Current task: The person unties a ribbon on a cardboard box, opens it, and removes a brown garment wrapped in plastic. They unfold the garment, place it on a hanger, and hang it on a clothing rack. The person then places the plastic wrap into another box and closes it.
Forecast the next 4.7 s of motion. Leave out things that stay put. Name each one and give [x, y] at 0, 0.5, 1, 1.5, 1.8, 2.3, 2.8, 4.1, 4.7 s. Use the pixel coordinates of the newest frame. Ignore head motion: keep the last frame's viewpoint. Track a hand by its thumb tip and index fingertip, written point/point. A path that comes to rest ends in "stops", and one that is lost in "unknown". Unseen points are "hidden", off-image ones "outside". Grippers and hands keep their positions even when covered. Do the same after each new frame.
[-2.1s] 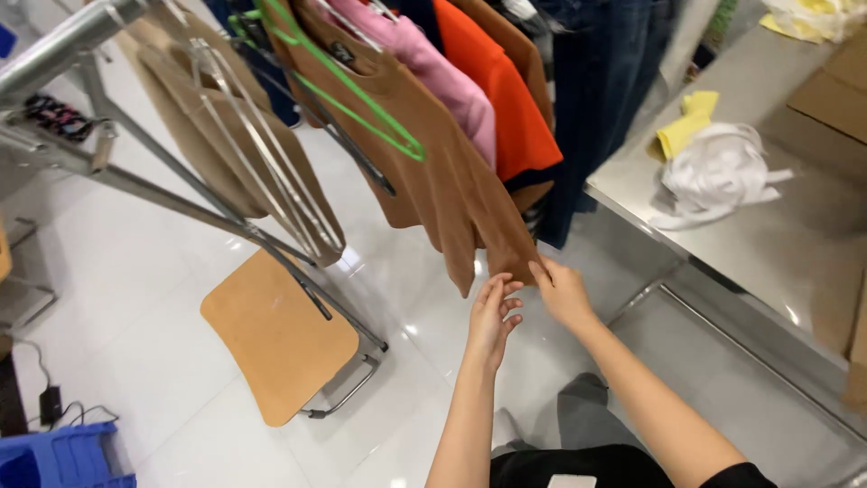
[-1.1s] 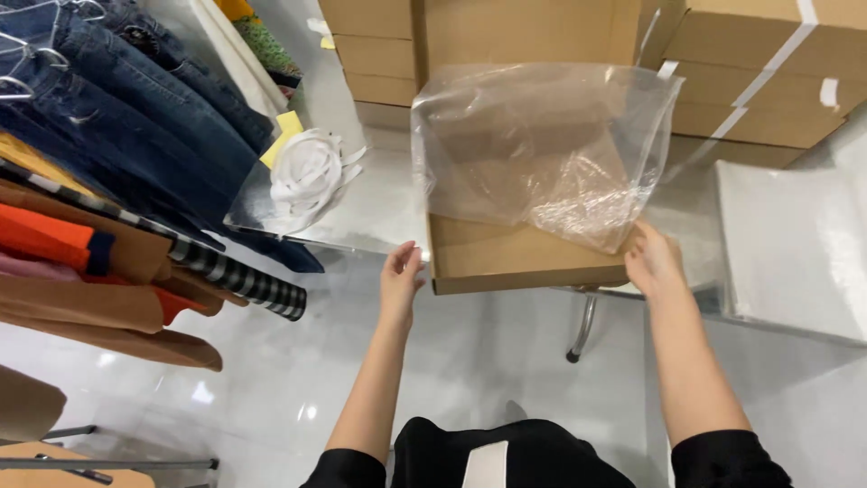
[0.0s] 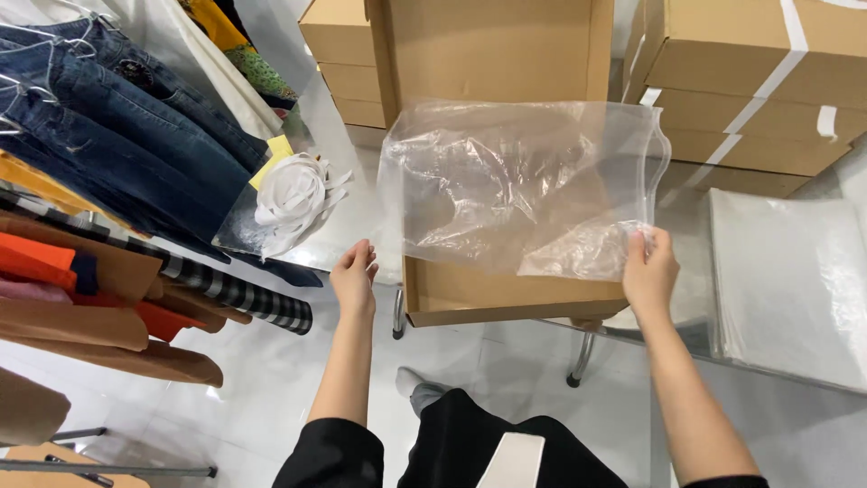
clear plastic bag: [526, 187] [524, 243] [510, 255] [502, 267] [511, 272] [514, 274] [506, 279] [516, 264] [502, 248]
left hand: [367, 243]/[366, 244] [394, 289]/[402, 296] [361, 323]/[369, 313] [340, 326]/[355, 319] [346, 318]/[360, 318] [372, 285]/[377, 294] [367, 281]/[377, 290] [376, 223]/[385, 226] [355, 206]/[356, 209]
right hand: [636, 234]/[642, 233] [647, 301]/[648, 305] [632, 330]/[636, 327] [635, 291]/[634, 294] [647, 290]/[640, 299] [648, 299]/[650, 296] [638, 277]/[628, 289] [636, 204]/[626, 210] [642, 190]/[632, 197]

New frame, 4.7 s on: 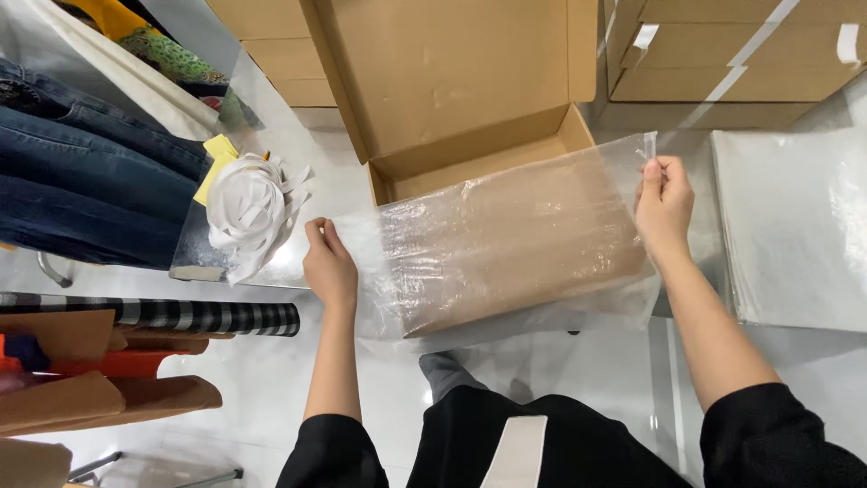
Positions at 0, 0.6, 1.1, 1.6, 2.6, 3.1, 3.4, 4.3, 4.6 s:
clear plastic bag: [501, 251] [527, 256] [512, 233] [538, 239] [533, 263] [530, 292] [537, 297] [532, 277] [512, 295]
left hand: [327, 226]/[328, 227] [629, 145]/[622, 133] [513, 82]/[511, 98] [459, 172]/[458, 178] [435, 251]/[432, 246] [418, 267]/[414, 261] [394, 258]/[395, 259] [400, 261]/[368, 203] [383, 285]/[390, 283]
right hand: [653, 163]/[641, 171] [646, 148]/[638, 157] [656, 261]/[649, 266] [689, 206]/[693, 218] [577, 321]/[590, 301] [611, 343]/[612, 336] [680, 275]/[685, 275] [665, 216]/[664, 180] [611, 234]/[612, 204]

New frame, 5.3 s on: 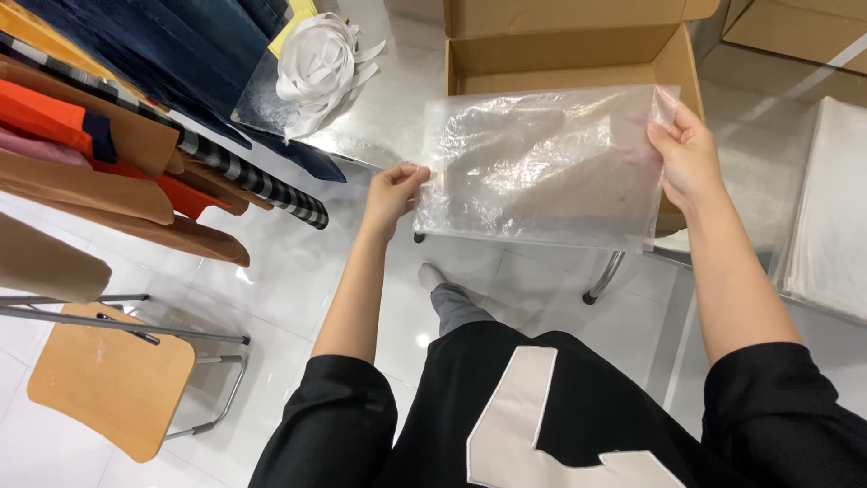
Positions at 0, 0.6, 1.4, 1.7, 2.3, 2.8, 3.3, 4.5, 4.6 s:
clear plastic bag: [542, 165] [565, 168] [834, 247] outside outside outside outside outside outside
left hand: [427, 170]/[426, 176] [445, 175]/[444, 156] [749, 134]/[790, 133] [861, 114]/outside [862, 135]/outside outside outside outside outside
right hand: [650, 126]/[655, 88] [671, 168]/[715, 106] outside outside outside outside outside [847, 173]/outside [842, 175]/outside

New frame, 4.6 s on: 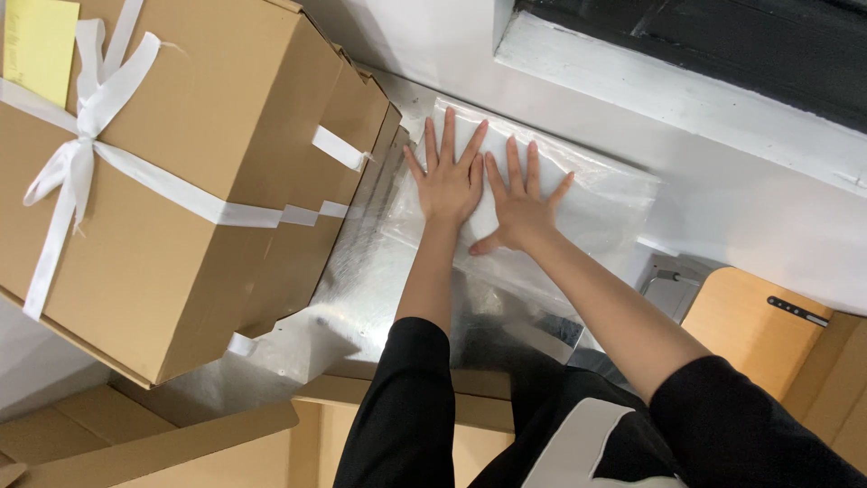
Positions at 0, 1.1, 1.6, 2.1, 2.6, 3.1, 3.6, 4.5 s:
clear plastic bag: [522, 206] [527, 213] [529, 229] [515, 276] stops
plain cardboard box with hinged lid: [278, 445] [278, 445] [278, 445] [278, 445] [336, 409] [315, 435] [341, 437] [365, 418]
left hand: [481, 155]/[488, 124] [440, 157]/[442, 129] [413, 234]/[363, 202] [388, 475]/[366, 473] outside outside outside outside
right hand: [468, 256]/[489, 158] [531, 313]/[563, 224] [538, 309]/[569, 224] [532, 303]/[547, 231] [290, 442]/[258, 422] outside [335, 487]/[324, 486] [490, 412]/[466, 360]

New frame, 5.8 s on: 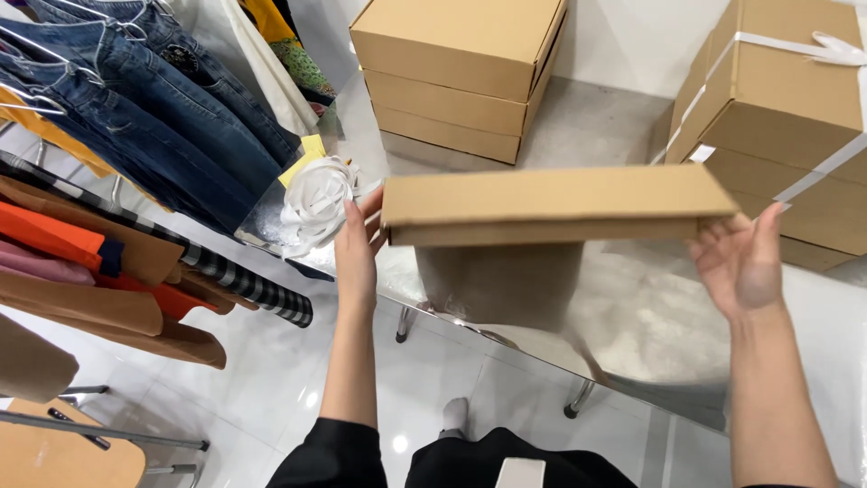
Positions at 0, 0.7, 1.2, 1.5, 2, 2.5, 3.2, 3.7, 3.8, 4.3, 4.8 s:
plain cardboard box with hinged lid: [542, 217] [547, 182] [536, 198] [534, 204] [569, 205] [500, 94] outside outside outside outside outside
left hand: [346, 202]/[384, 186] [340, 191]/[368, 167] [369, 181]/[365, 147] [393, 210]/[375, 180] [381, 223]/[383, 207] [321, 136]/[313, 112] [388, 37]/outside [392, 32]/outside [393, 32]/outside [464, 98]/[420, 48] [668, 166]/[638, 180]
right hand: [784, 207]/[709, 197] [730, 176]/[704, 168] [761, 164]/[738, 130] [702, 194]/[717, 160] [729, 204]/[775, 179] [629, 165]/[683, 136] [523, 61]/[544, 19] [526, 54]/[545, 8] [526, 55]/[546, 6] [547, 148]/[573, 104] [746, 229]/[753, 218]

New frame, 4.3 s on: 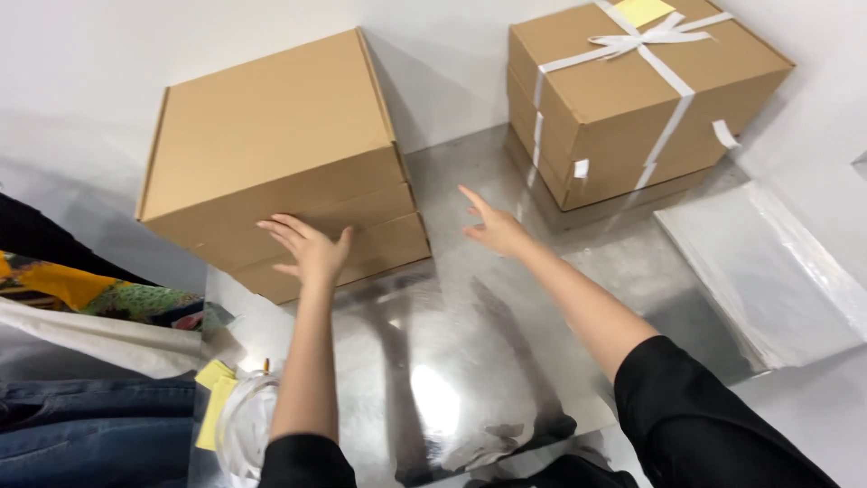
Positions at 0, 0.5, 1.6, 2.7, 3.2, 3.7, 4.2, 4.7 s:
cardboard box tied with white ribbon: [648, 65] [648, 65] [634, 57] [532, 247] [494, 313] [464, 319] [456, 314] [462, 304]
yellow sticky note: [642, 11] [642, 11] [627, 9] [496, 194] [466, 257] [450, 260] [440, 256] [404, 258]
left hand: [352, 234]/[277, 216] [564, 188]/[542, 207] [636, 148]/[615, 156] [489, 296]/[467, 320] [426, 379]/[422, 397] [372, 371]/[376, 385] [346, 354]/[353, 361] [363, 344]/[356, 337]
right hand: [462, 235]/[457, 185] [650, 201]/[645, 188] [730, 56]/[689, 107] [633, 261]/[621, 253] [611, 297]/[621, 329] [505, 254]/[504, 253] [452, 243]/[448, 224] [392, 253]/[400, 254]

